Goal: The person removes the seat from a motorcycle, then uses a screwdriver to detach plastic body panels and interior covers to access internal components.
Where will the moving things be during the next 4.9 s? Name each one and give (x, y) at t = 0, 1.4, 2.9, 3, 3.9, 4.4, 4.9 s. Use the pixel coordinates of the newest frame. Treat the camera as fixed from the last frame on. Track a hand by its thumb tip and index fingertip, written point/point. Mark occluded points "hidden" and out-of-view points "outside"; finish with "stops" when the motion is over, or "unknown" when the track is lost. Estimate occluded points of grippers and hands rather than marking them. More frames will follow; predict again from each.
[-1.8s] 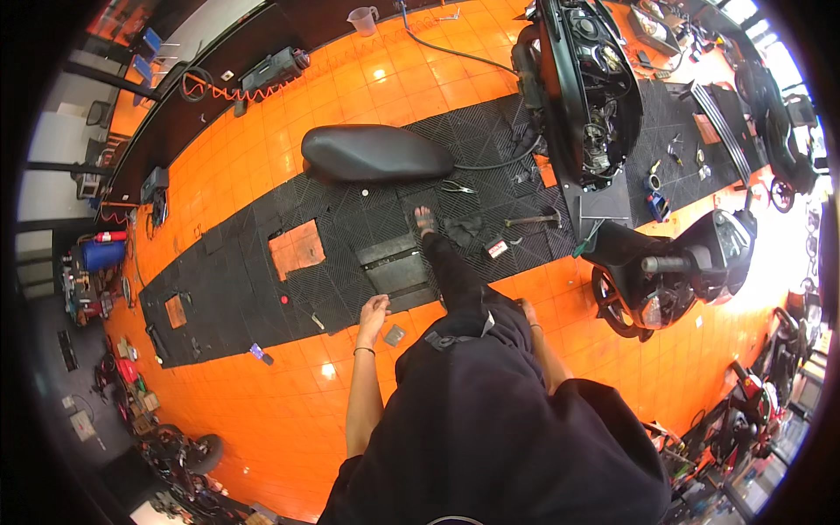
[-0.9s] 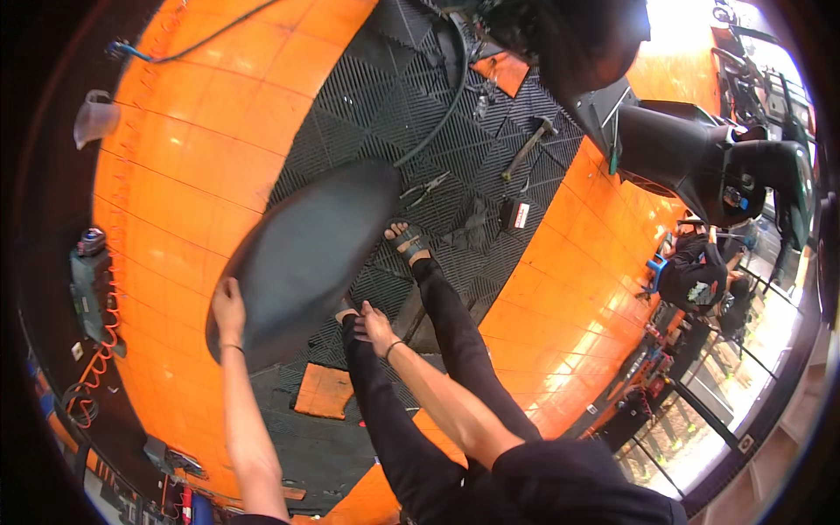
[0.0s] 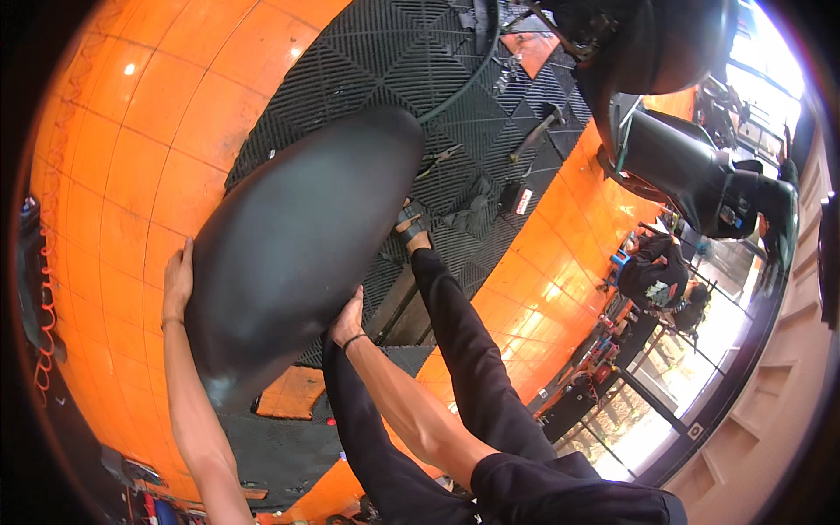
black scooter seat: (299, 247) hidden (717, 2) (725, 11) (731, 34) hidden hidden

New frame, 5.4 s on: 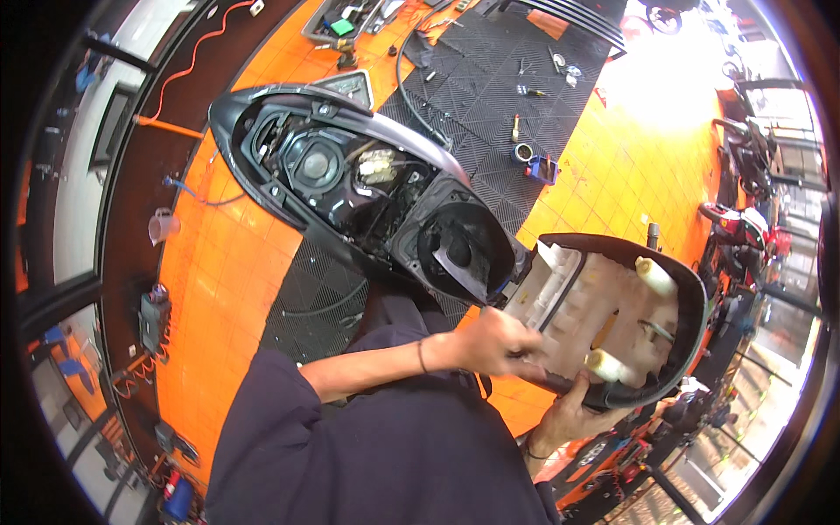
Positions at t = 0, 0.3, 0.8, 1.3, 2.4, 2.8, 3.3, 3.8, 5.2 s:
black scooter seat: (606, 322) (590, 335) (588, 357) (585, 366) (589, 379) (597, 371) (588, 356) (586, 359) (579, 352)
black under-seat storage bucket: (457, 247) (454, 242) (447, 233) (427, 228) (425, 230) (423, 234) (417, 231) stops
left hand: (532, 354)/(526, 336) (408, 234)/(394, 215) (390, 230)/(378, 228) (362, 214)/(350, 204) (371, 183)/(364, 175) (369, 184)/(362, 175) (366, 182)/(359, 170) (363, 181)/(356, 169) (364, 184)/(367, 161)
right hand: (584, 372)/(637, 377) (578, 397)/(619, 405) (586, 445)/(614, 458) (583, 456)/(615, 472) (583, 474)/(621, 477) (603, 464)/(630, 468) (556, 410)/(571, 417) (556, 407)/(571, 411) (566, 408)/(566, 415)

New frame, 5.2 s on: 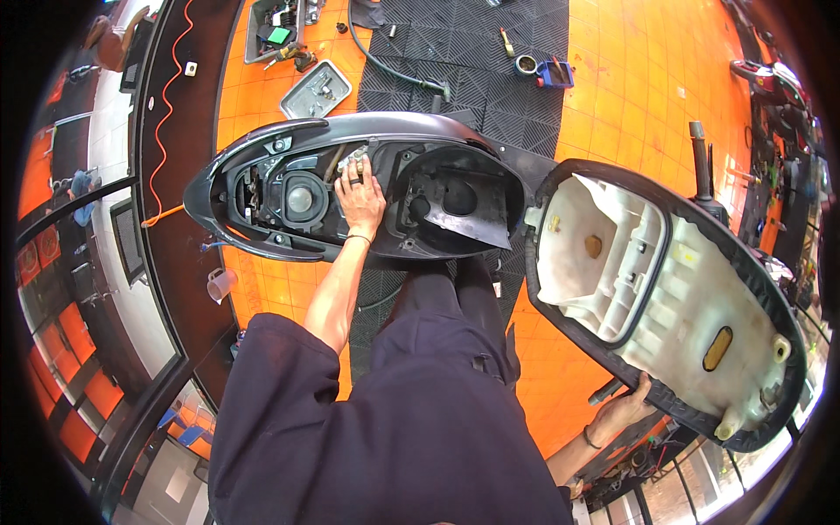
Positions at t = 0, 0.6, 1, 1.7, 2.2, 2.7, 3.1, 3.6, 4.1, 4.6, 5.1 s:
left hand: (374, 178)/(364, 155) (376, 182)/(369, 159) (373, 164)/(369, 143) (378, 155)/(373, 118) (372, 157)/(370, 118) (365, 155)/(366, 119) (372, 150)/(370, 124) (398, 149)/(357, 125) (392, 149)/(361, 128) (392, 143)/(364, 127) (360, 204)/(334, 199)
right hand: (653, 375)/(654, 380) (467, 256)/(477, 230) (401, 180)/(396, 140) (402, 163)/(404, 142) (400, 163)/(412, 142) (410, 160)/(427, 142) (457, 158)/(461, 145) (454, 157)/(466, 144) (456, 154)/(472, 132) (414, 253)/(417, 230) (392, 265)/(385, 241)

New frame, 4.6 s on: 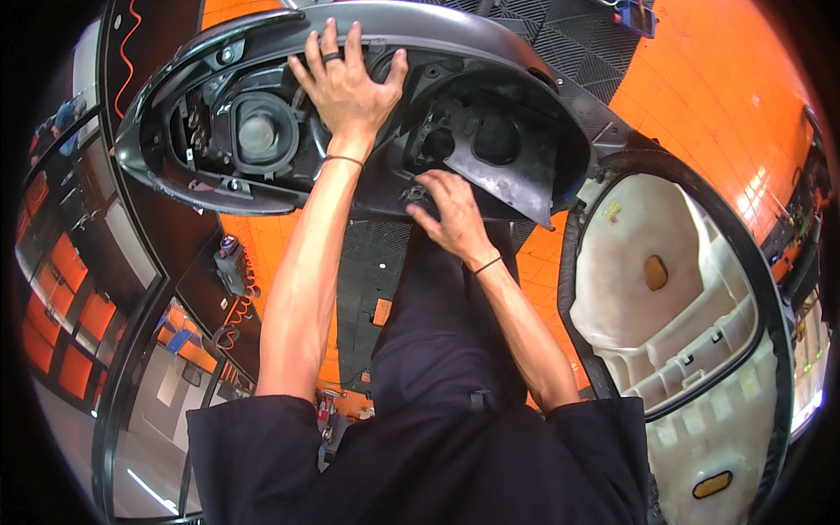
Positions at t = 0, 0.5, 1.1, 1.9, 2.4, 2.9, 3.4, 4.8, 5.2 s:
black under-seat storage bucket: (479, 144) (472, 134) (468, 129) (475, 131) stops
black plastic fuel tank cover panel: (501, 168) (501, 168) (501, 168) (501, 168) (488, 154) (525, 145) (432, 84) (239, 144) (244, 136)
left hand: (401, 52)/(358, 26) (338, 145)/(300, 138) (416, 197)/(385, 202) (399, 180)/(372, 210) (380, 186)/(367, 220) (385, 183)/(368, 215) (398, 179)/(375, 210) (410, 183)/(383, 214) (399, 185)/(375, 214)
right hand: (413, 206)/(421, 176) (383, 214)/(377, 181) (409, 199)/(407, 165) (394, 210)/(401, 179) (491, 191)/(496, 156) (550, 169)/(543, 149) (622, 118)/(581, 74) (279, 63)/(262, 27) (431, 170)/(432, 150)

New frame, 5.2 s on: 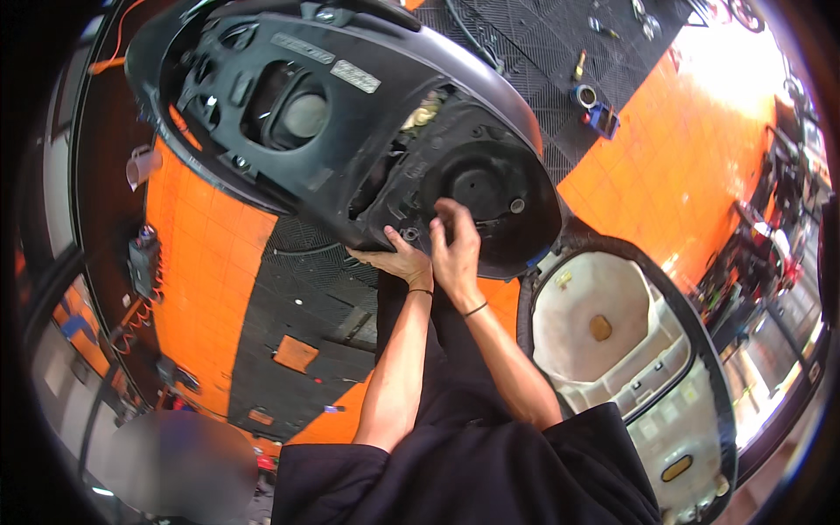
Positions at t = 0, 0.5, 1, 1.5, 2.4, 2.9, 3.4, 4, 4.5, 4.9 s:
black plastic fuel tank cover panel: (308, 115) (308, 115) (315, 77) (342, 115) (343, 127) (344, 132) (348, 128) (340, 121) (301, 88) (297, 91)
black rear-view mirror with stalk: hidden (472, 227) (472, 227) (477, 222) (470, 165) (470, 165) (484, 158) (465, 153) stops
left hand: (388, 223)/(347, 245) (380, 224)/(329, 226) (347, 153)/(290, 109) (409, 162)/(431, 123) (408, 156)/(434, 120) (409, 160)/(437, 124) (407, 156)/(435, 121) (407, 160)/(432, 124) (355, 140)/(342, 95) (378, 151)/(331, 84)
right hand: (439, 217)/(444, 200) (407, 258)/(415, 228) (399, 250)/(409, 224) (470, 214)/(485, 230) (493, 191)/(494, 201) (484, 209)/(483, 216) (486, 151)/(490, 152) (476, 164)/(482, 167) (414, 192)/(434, 173) (405, 184)/(436, 169)

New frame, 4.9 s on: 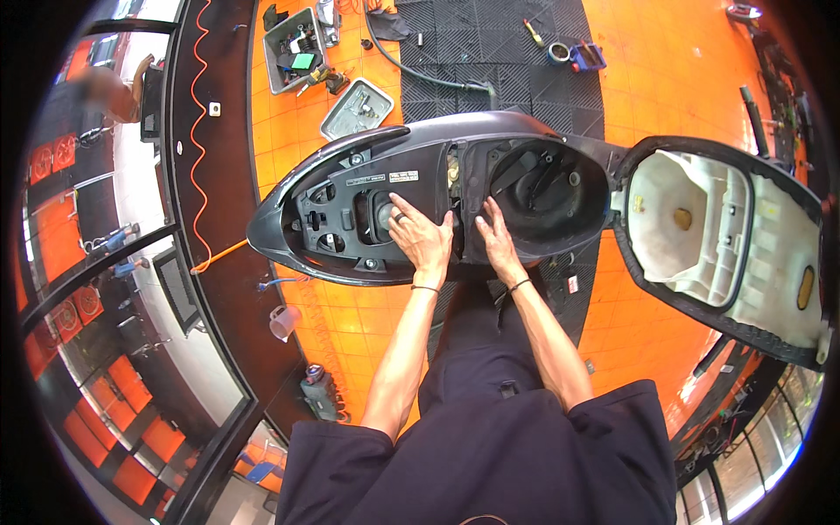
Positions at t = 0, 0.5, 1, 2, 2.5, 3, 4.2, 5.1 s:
left hand: (446, 211)/(389, 194) (453, 205)/(396, 188) (448, 196)/(392, 176) (451, 205)/(394, 186) (452, 210)/(396, 191) (454, 212)/(400, 198) (444, 166)/(419, 143) (449, 162)/(425, 140)

